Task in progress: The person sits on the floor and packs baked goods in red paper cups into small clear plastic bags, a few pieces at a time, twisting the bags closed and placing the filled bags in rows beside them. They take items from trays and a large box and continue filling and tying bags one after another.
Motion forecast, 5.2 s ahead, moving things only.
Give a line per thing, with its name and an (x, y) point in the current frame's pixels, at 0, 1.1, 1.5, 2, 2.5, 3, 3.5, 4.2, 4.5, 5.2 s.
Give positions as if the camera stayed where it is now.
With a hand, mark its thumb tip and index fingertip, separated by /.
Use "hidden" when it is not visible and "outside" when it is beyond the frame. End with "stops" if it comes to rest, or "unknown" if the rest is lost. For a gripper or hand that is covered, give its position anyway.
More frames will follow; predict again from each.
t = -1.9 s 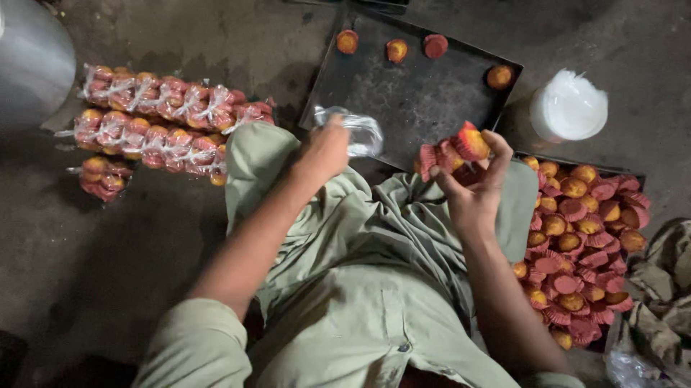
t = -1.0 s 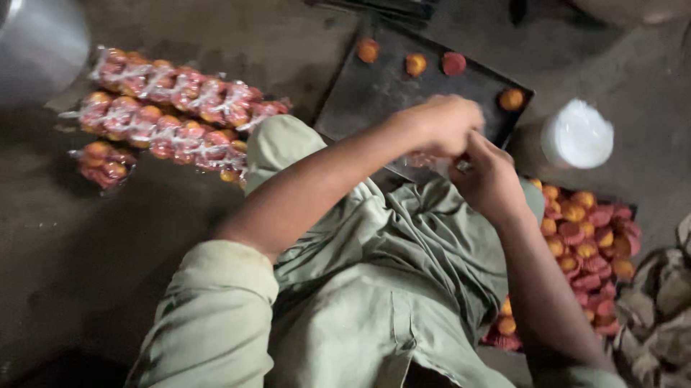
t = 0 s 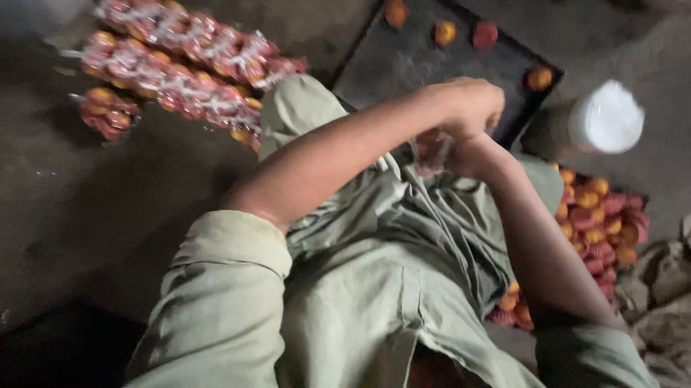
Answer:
clear plastic bag: (431, 153) (405, 50) (387, 40) (391, 38) (397, 58) (446, 122) (503, 180) (490, 202) (508, 189) (419, 214)
bunch of muffins in red cups: (431, 149) (400, 47) (384, 39) (385, 34) (397, 59) (439, 144) (488, 190) (475, 210) (458, 209) (414, 206)
golden muffin in red cup: (539, 78) (541, 70) (532, 64) (519, 55) (504, 44) hidden hidden hidden hidden hidden
golden muffin in red cup: (444, 32) (444, 32) (444, 31) (474, 51) (484, 53) hidden hidden hidden hidden hidden
left hand: (475, 137)/(487, 129) (389, 53)/(409, 37) (368, 45)/(384, 25) (375, 45)/(393, 23) (381, 64)/(400, 45) (447, 106)/(464, 91) (584, 245)/(591, 243) (547, 263)/(545, 262) (522, 257)/(530, 247) (405, 216)/(398, 215)
right hand: (418, 174)/(416, 151) (518, 75)/(536, 58) (440, 44)/(459, 18) (476, 52)/(478, 40) (479, 48)/(507, 42) (443, 132)/(446, 120) (512, 211)/(512, 209) (495, 257)/(502, 240) (508, 283)/(510, 261) (442, 239)/(441, 225)

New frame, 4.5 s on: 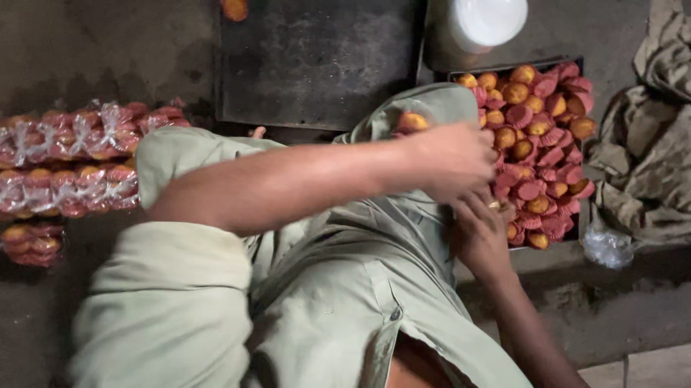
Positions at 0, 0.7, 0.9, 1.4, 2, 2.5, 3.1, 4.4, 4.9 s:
clear plastic bag: (416, 131) (348, 197) (342, 190) (387, 149) (433, 158) (370, 164) (72, 254) hidden hidden
bunch of muffins in red cups: (387, 170) (340, 190) (332, 182) (379, 160) (372, 174) (366, 188) (76, 256) hidden hidden
golden muffin in red cup: (234, 8) (234, 8) (234, 8) (234, 8) (234, 8) (234, 8) (234, 8) (348, 30) hidden
left hand: (457, 194)/(461, 179) (339, 202)/(334, 204) (329, 203)/(332, 213) (443, 173)/(444, 158) (438, 192)/(460, 157) (368, 172)/(373, 169) (32, 247)/(32, 241) (361, 35)/(364, 1) (517, 151)/(520, 117)
right hand: (458, 222)/(449, 202) (376, 212)/(368, 199) (373, 205)/(362, 192) (428, 178)/(432, 153) (448, 194)/(440, 178) (407, 161)/(394, 141) (367, 159)/(362, 148) (464, 183)/(477, 176) (522, 172)/(547, 157)

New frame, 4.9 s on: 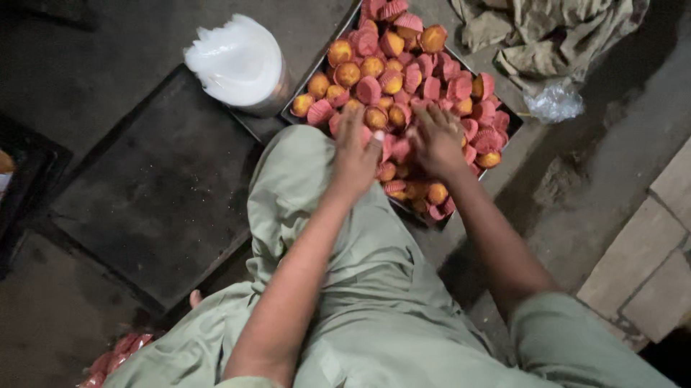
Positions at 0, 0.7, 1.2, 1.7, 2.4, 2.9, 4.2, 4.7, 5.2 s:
metal tray heaped with muffins: (405, 106) (412, 108) (475, 84) (291, 107) (102, 218) (100, 221) (119, 226) (112, 241) (124, 219)
left hand: (380, 132)/(358, 100) (339, 53)/(323, 64) (379, 71)/(363, 48) (144, 197)/(130, 195) (45, 317)/(60, 311) (35, 313)/(69, 309) (126, 332)/(109, 332) (106, 318)/(89, 322) (106, 300)/(102, 299)
right hand: (409, 129)/(416, 101) (470, 157)/(467, 161) (607, 128)/(595, 112) (491, 81)/(493, 79) (150, 129)/(156, 126) (209, 217)/(210, 207) (243, 212)/(246, 199) (181, 255)/(192, 229) (238, 260)/(226, 239)

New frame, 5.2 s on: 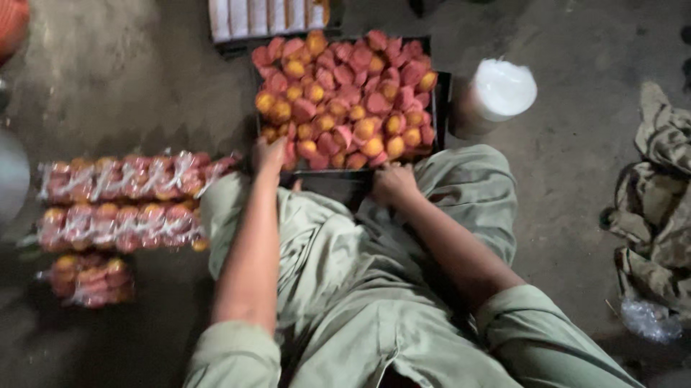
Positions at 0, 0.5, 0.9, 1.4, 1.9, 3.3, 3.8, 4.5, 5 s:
clear plastic bag: hidden hidden (463, 94) (360, 177) (352, 175) (265, 101) (279, 113) (338, 141) (342, 138)
bunch of muffins in red cups: hidden hidden hidden hidden hidden hidden (342, 144) (366, 183) (359, 182)
left hand: (290, 127)/(277, 126) (298, 137)/(282, 123) (344, 162)/(334, 153) (327, 171)/(327, 175) (327, 169)/(325, 182) (299, 131)/(260, 107) (295, 140)/(285, 123) (348, 171)/(355, 165) (352, 187)/(354, 168)
right hand: (369, 192)/(374, 175) (466, 117)/(476, 105) (447, 128)/(445, 119) (395, 183)/(396, 184) (397, 179)/(403, 168) (361, 147)/(361, 126) (332, 148)/(331, 124) (360, 187)/(368, 163) (366, 192)/(377, 164)

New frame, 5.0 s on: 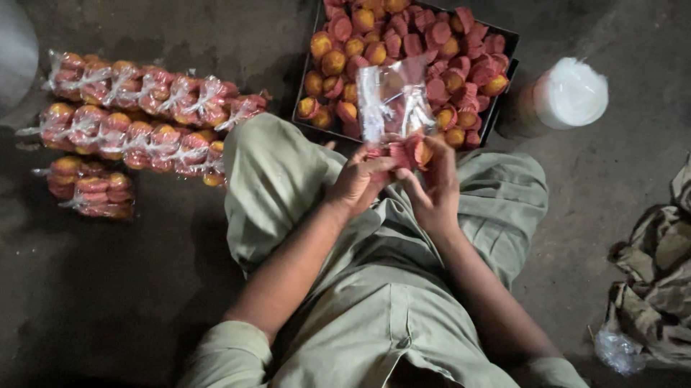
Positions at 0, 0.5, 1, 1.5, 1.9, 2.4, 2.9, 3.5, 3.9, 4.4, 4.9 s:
clear plastic bag: (393, 102) (383, 111) (391, 154) (430, 162) (387, 139) (321, 76) (336, 71) (398, 111) (434, 132) (487, 202) (501, 226)
bunch of muffins in red cups: (399, 156) (409, 162) (444, 156) (411, 147) (387, 140) (317, 74) (332, 70) (389, 114) (425, 141) (474, 213) (489, 223)
bunch of muffins in red cups: hidden hidden hidden hidden hidden (426, 58) (448, 31) (398, 120) (445, 135) (488, 193) (502, 216)
left hand: (390, 159)/(396, 140) (381, 146)/(402, 145) (372, 155)/(388, 143) (432, 162)/(458, 153) (365, 132)/(386, 113) (301, 83)/(307, 58) (318, 80)/(325, 51) (381, 117)/(407, 90) (498, 169)/(519, 159) (541, 268)/(547, 265) (502, 221)/(507, 210)
right hand: (405, 168)/(425, 141) (401, 178)/(433, 152) (435, 176)/(465, 139) (411, 177)/(404, 166) (413, 142)/(407, 137) (412, 66)/(416, 56) (440, 39)/(460, 13) (404, 141)/(404, 115) (464, 189)/(458, 169) (491, 263)/(495, 239) (514, 251)/(523, 244)

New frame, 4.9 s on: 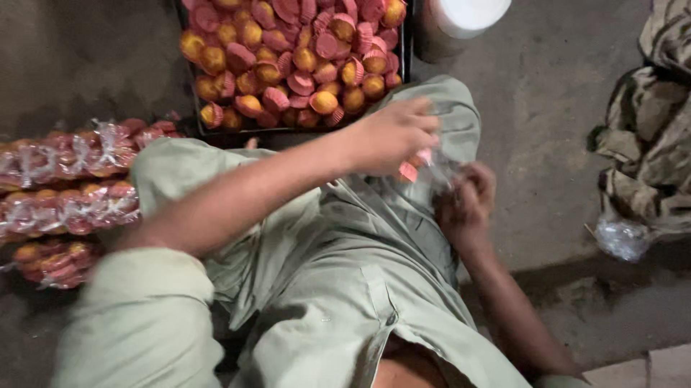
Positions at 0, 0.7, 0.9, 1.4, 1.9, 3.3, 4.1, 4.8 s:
clear plastic bag: (423, 167) (335, 188) (366, 138) (427, 153) (423, 155) hidden (92, 260) (92, 260)
bunch of muffins in red cups: (410, 168) (332, 185) (357, 142) (411, 136) (416, 139) hidden (94, 264) (94, 264)
bunch of muffins in red cups: (421, 156) (327, 172) (374, 128) (407, 131) (411, 131) hidden (87, 251) (87, 251)
clear plastic bag: hidden hidden hidden hidden hidden hidden outside (317, 160)
left hand: (419, 163)/(421, 150) (324, 206)/(333, 213) (364, 180)/(369, 173) (437, 192)/(451, 142) (430, 194)/(451, 157) (57, 247)/(29, 255) (188, 178)/(171, 161) (278, 147)/(265, 143)
right hand: (448, 187)/(453, 178) (362, 203)/(349, 179) (373, 187)/(367, 147) (457, 166)/(464, 161) (445, 211)/(425, 189) (382, 141)/(390, 135) outside (337, 162)/(342, 148)

